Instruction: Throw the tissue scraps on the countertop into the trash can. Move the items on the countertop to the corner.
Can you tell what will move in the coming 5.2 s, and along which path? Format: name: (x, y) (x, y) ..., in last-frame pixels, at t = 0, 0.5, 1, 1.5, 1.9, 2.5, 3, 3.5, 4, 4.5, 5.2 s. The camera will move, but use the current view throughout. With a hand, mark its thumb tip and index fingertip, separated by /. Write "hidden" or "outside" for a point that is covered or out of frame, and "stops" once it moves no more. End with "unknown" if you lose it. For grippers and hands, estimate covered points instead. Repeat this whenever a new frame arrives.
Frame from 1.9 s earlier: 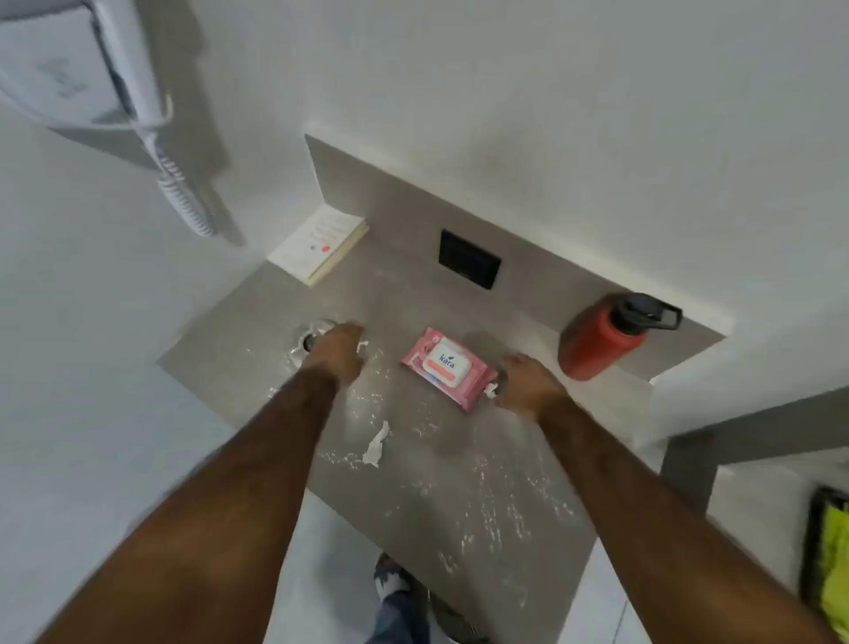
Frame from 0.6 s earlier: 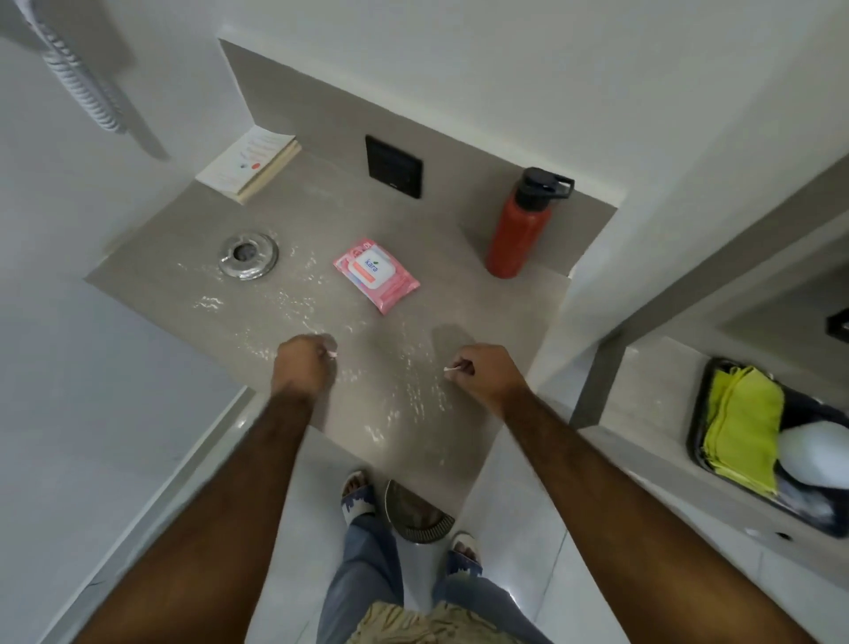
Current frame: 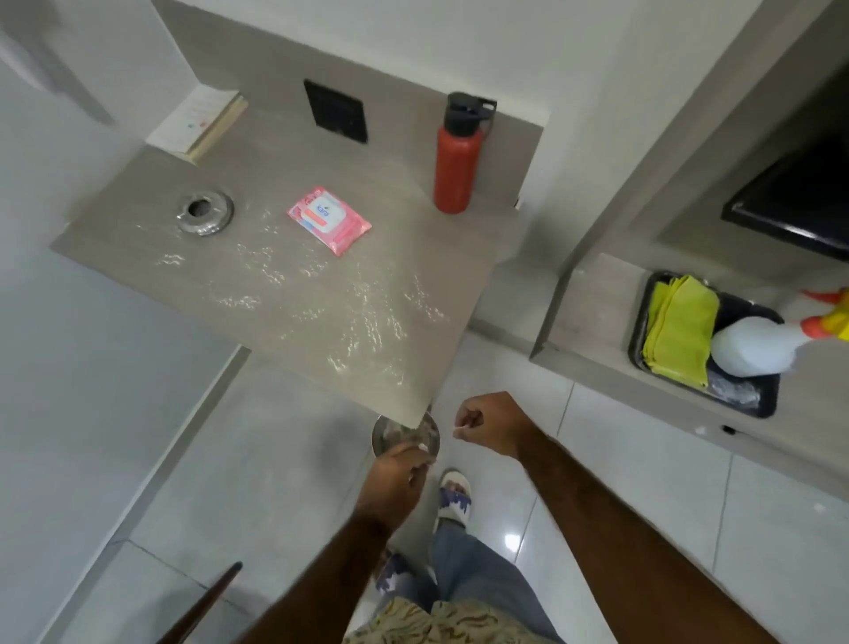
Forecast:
round steel ashtray: (204, 211) (204, 211) (204, 211) (204, 211) (204, 211) (204, 211) (181, 110) (196, 90) (188, 85) stops
pink wet wipes pack: (329, 219) (329, 219) (329, 219) (329, 219) (329, 219) (329, 219) (329, 219) (329, 219) (338, 211) (205, 133) (179, 132)
left hand: (423, 464)/(431, 461) (399, 448)/(401, 445) (400, 449)/(396, 441) (322, 422)/(291, 405) (312, 269)/(274, 246) (247, 213)/(214, 197) (191, 139)/(179, 112) (205, 117)/(202, 96) (357, 225)/(317, 179) (226, 149)/(169, 107) (335, 169)/(309, 124)
right hand: (457, 436)/(460, 431) (421, 459)/(426, 456) (419, 436)/(424, 437) (437, 370)/(463, 341) (375, 272)/(404, 235) (358, 256)/(394, 222) (358, 255)/(395, 224) (365, 259)/(398, 225) (361, 255)/(395, 224) (362, 256)/(396, 222) (398, 234)/(447, 223)

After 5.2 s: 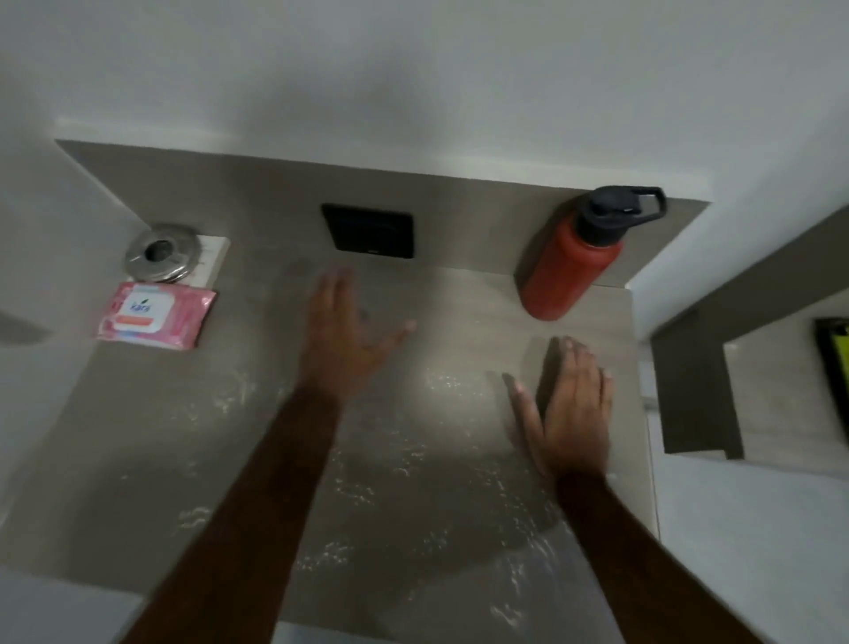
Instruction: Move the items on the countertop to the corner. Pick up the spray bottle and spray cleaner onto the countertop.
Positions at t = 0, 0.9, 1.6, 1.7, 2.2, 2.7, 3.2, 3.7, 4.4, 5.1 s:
red water bottle with black cap: (576, 258) (365, 249) (204, 214) (207, 213) (217, 218) stops
white spray bottle with yellow trigger: outside outside outside outside outside outside outside outside (505, 484) (440, 511)
left hand: (412, 324)/(351, 269) (407, 261)/(357, 233) (240, 209)/(181, 200) (243, 210)/(185, 201) (424, 387)/(367, 361) outside/(843, 413) outside outside (249, 512)/(195, 519) (219, 484)/(150, 491)
right hand: (515, 380)/(568, 343) (522, 371)/(586, 348) (520, 370)/(586, 344) (521, 371)/(587, 346) (536, 382)/(588, 348) outside outside outside (484, 447)/(470, 470) (302, 435)/(333, 485)

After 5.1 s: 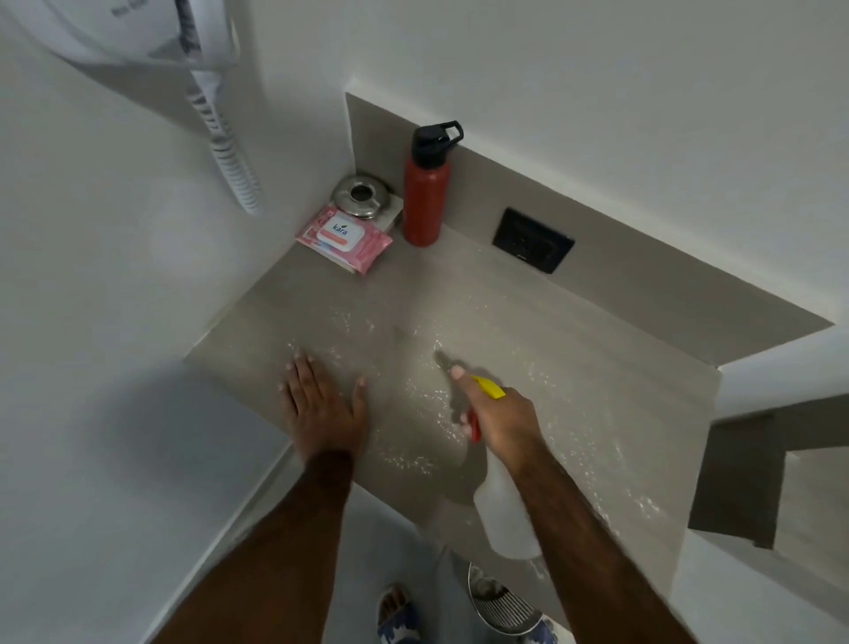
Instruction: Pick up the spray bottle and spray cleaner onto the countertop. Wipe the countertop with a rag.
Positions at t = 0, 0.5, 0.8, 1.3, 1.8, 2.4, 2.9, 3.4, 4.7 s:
white spray bottle with yellow trigger: (499, 478) (590, 512) (556, 530) (583, 557) (619, 589) outside outside outside outside
left hand: (358, 380)/(306, 364) (360, 383)/(308, 367) (357, 383)/(305, 368) (359, 383)/(308, 367) (367, 387)/(312, 370) (708, 589)/(674, 522) outside outside outside
right hand: (459, 367)/(459, 413) (573, 396)/(569, 458) (499, 439)/(510, 483) (548, 447)/(559, 496) (617, 470)/(602, 525) outside outside outside outside

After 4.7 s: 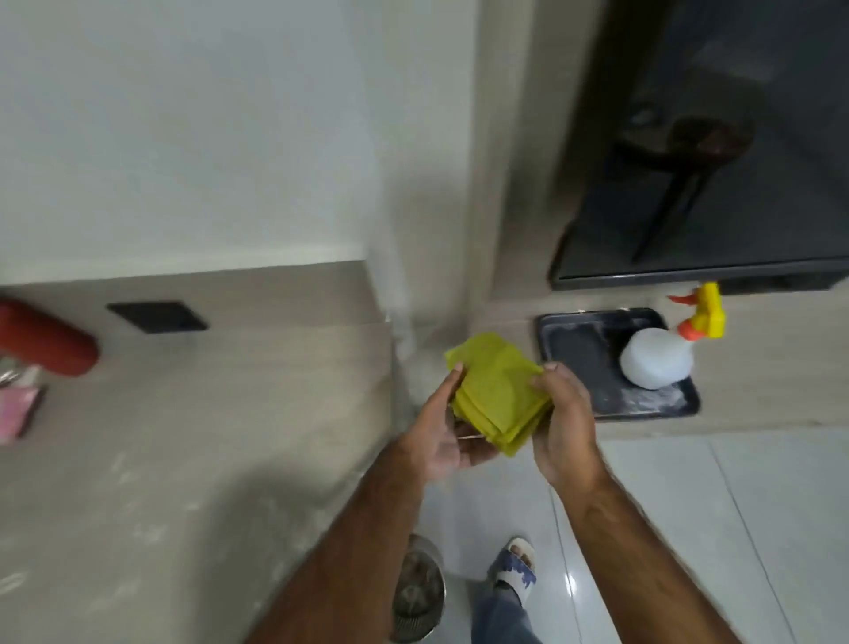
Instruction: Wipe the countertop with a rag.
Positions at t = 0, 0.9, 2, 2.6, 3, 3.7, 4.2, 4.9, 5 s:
folded yellow rag: (499, 392) (115, 595) (101, 518) outside (112, 474) (78, 471) (178, 450) (129, 376) (123, 399)
left hand: (467, 364)/(494, 397) (88, 575)/(2, 582) (138, 547)/(107, 496) outside (151, 488)/(126, 456) (118, 458)/(82, 451) (203, 485)/(186, 441) (162, 382)/(137, 358) (147, 410)/(129, 380)
right hand: (527, 382)/(541, 389) (176, 507)/(188, 492) (187, 427)/(221, 381) (198, 424)/(227, 379) (200, 423)/(224, 380) (285, 405)/(308, 365) stops

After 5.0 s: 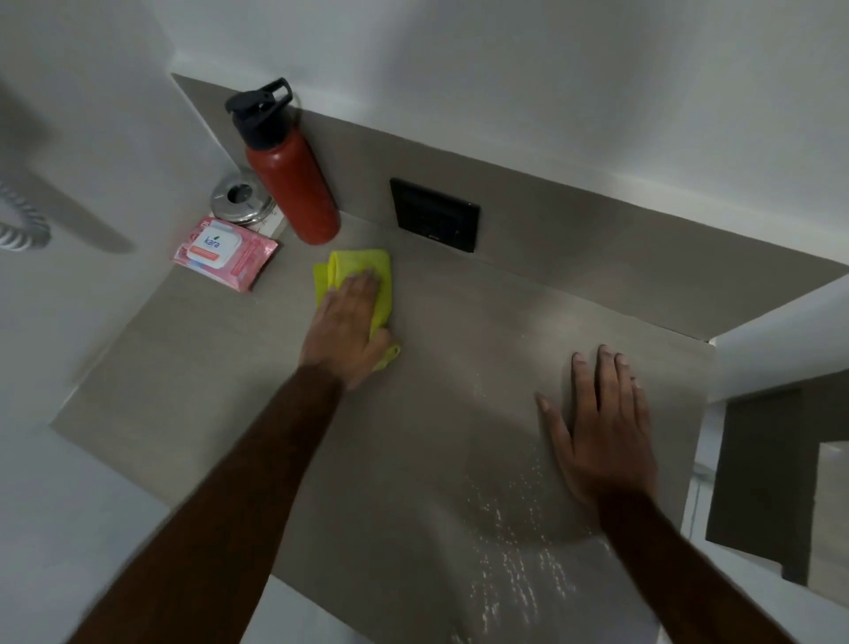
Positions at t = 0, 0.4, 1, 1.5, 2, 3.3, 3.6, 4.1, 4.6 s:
folded yellow rag: (356, 297) (401, 277) (498, 463) (469, 372) (565, 587) (478, 573) (462, 544) (353, 338) (343, 307)
left hand: (385, 327)/(369, 279) (447, 300)/(412, 259) (371, 449)/(355, 403) (359, 446)/(336, 398) (352, 448)/(334, 401) (306, 441)/(298, 399) (226, 432)/(191, 407) stops
right hand: (550, 399)/(587, 357) (549, 398)/(585, 356) (470, 460)/(521, 415) (417, 368)/(467, 326) (509, 565)/(567, 519) (421, 580)/(461, 510) (409, 539)/(448, 482) (310, 337)/(338, 291) (300, 309)/(334, 266)

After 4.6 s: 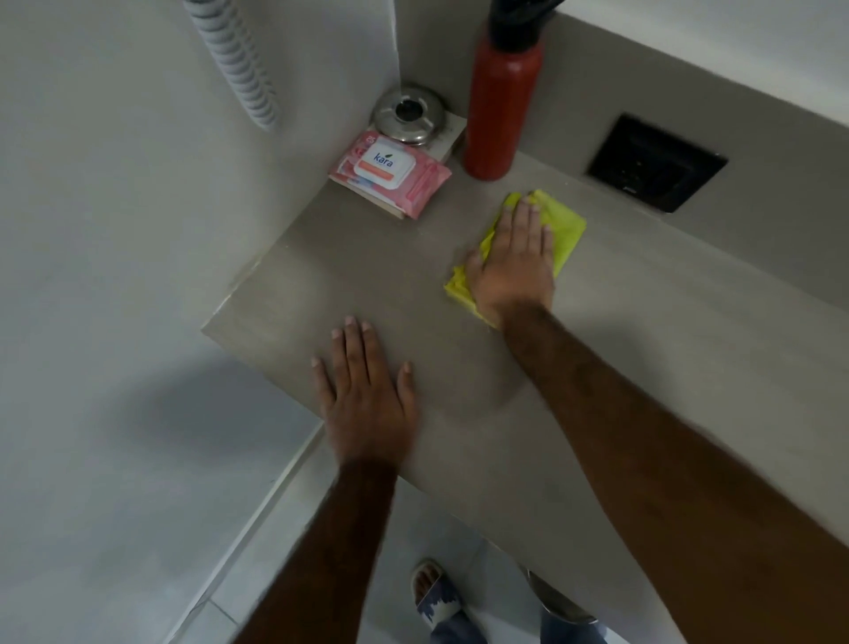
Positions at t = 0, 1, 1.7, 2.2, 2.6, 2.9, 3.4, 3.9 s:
folded yellow rag: (520, 252) (420, 348) (308, 246) (453, 379) (531, 452) (560, 476) outside outside
left hand: (398, 364)/(356, 330) (367, 374)/(334, 329) (347, 261)/(332, 226) (508, 408)/(477, 358) (535, 417)/(490, 377) (607, 457)/(567, 441) outside outside
right hand: (476, 248)/(516, 207) (389, 347)/(377, 319) (517, 334)/(544, 293) (538, 338)/(539, 298) (611, 455)/(610, 396) (639, 521)/(654, 450) outside outside

